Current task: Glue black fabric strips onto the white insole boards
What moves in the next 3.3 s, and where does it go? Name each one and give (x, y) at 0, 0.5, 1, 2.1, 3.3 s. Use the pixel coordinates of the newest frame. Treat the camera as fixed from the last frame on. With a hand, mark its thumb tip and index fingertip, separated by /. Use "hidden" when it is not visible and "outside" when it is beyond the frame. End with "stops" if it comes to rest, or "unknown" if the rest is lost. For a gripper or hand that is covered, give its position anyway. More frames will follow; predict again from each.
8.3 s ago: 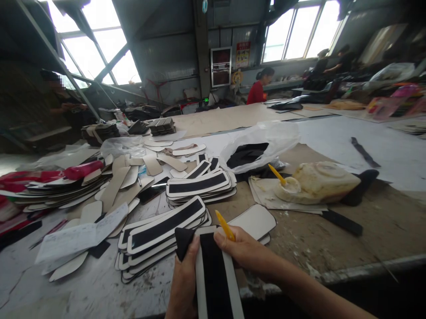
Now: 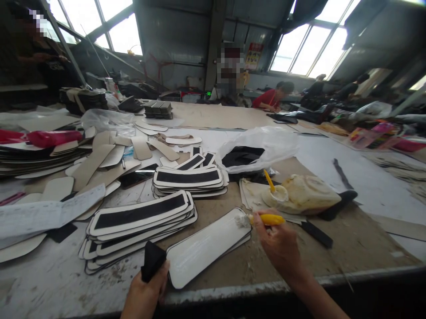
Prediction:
yellow-handled glue brush: (263, 220) (215, 257) (194, 277) (219, 285) (192, 247)
bunch of black fabric strips: (152, 261) (134, 296) outside outside (151, 269)
black fabric strip: hidden hidden (173, 292) (199, 314) (194, 260)
left hand: (170, 257)/(158, 291) (152, 287)/(161, 299) (180, 303)/outside outside/(175, 317) (170, 259)/(161, 278)
right hand: (255, 215)/(254, 217) (201, 256)/(198, 257) (192, 284)/(196, 295) (230, 304)/(227, 318) (191, 253)/(198, 260)

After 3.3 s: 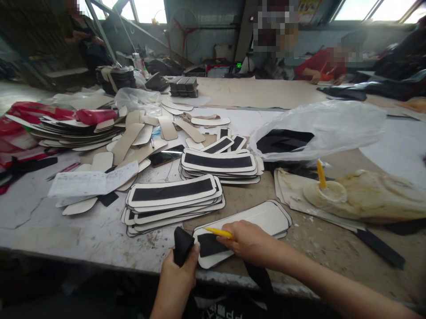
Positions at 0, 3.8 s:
yellow-handled glue brush: (221, 233) (314, 208)
white insole board: (243, 229) (238, 239)
black fabric strip: (223, 245) (238, 239)
left hand: (200, 241)/(191, 255) (195, 248)/(184, 248)
right hand: (220, 239)/(226, 246) (286, 215)/(294, 215)

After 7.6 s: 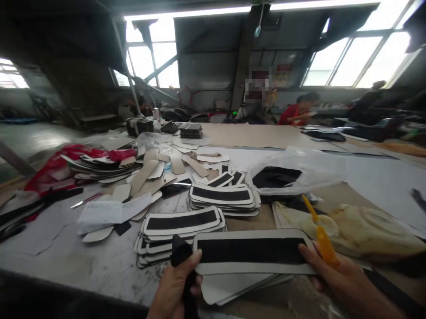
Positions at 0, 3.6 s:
yellow-handled glue brush: (326, 248) (368, 287)
bunch of black fabric strips: (181, 254) (199, 269)
white insole board: (253, 251) (182, 224)
black fabric strip: (252, 251) (182, 224)
left hand: (201, 251)/(196, 258) (216, 272)/(205, 271)
right hand: (297, 246)/(315, 273) (360, 261)/(330, 275)

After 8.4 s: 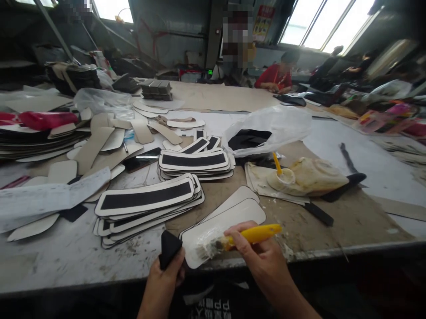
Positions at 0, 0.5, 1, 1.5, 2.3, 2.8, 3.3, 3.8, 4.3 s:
yellow-handled glue brush: (243, 237) (271, 214) (295, 225) (208, 262) (237, 241) (256, 258) (252, 288) (242, 292) (240, 287)
bunch of black fabric strips: (169, 249) (171, 256) (174, 265) (178, 276) (186, 304) (169, 293) outside outside (198, 318)
black fabric strip: hidden hidden hidden hidden (204, 258) (235, 294) (222, 297) (219, 308) outside
right hand: (236, 234)/(232, 236) (262, 212)/(259, 210) (283, 222)/(277, 213) (198, 271)/(197, 273) (238, 245)/(240, 253) (253, 280)/(257, 286) (255, 314)/outside (235, 315)/(234, 300) outside

